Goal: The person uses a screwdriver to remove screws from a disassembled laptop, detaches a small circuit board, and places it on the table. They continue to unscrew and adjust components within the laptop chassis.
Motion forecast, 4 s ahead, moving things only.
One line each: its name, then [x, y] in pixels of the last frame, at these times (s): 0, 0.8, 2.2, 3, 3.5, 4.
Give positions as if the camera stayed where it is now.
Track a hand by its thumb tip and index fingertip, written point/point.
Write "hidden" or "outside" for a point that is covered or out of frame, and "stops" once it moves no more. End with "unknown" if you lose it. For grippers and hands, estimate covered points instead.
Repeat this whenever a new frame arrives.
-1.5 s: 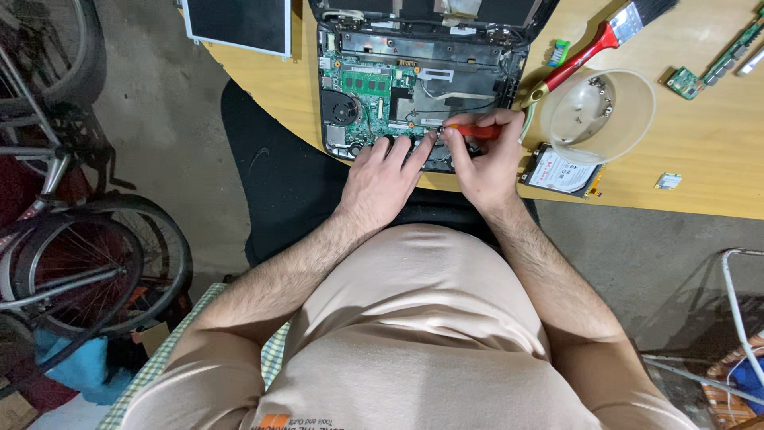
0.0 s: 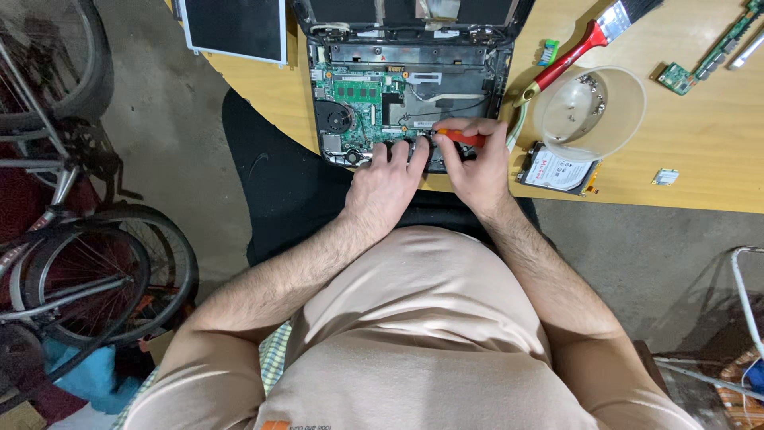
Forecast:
orange-handled screwdriver: [461, 137] [460, 139] [467, 140] [462, 155] [485, 156] [553, 204]
left hand: [405, 159]/[420, 142] [399, 164]/[418, 146] [400, 183]/[403, 152] [399, 124]/[395, 124] [399, 113]/[396, 98] [350, 145]/[324, 109]
right hand: [436, 135]/[464, 136] [436, 136]/[465, 135] [442, 137]/[470, 128] [446, 165]/[452, 151] [469, 159]/[474, 147] [545, 201]/[560, 206]

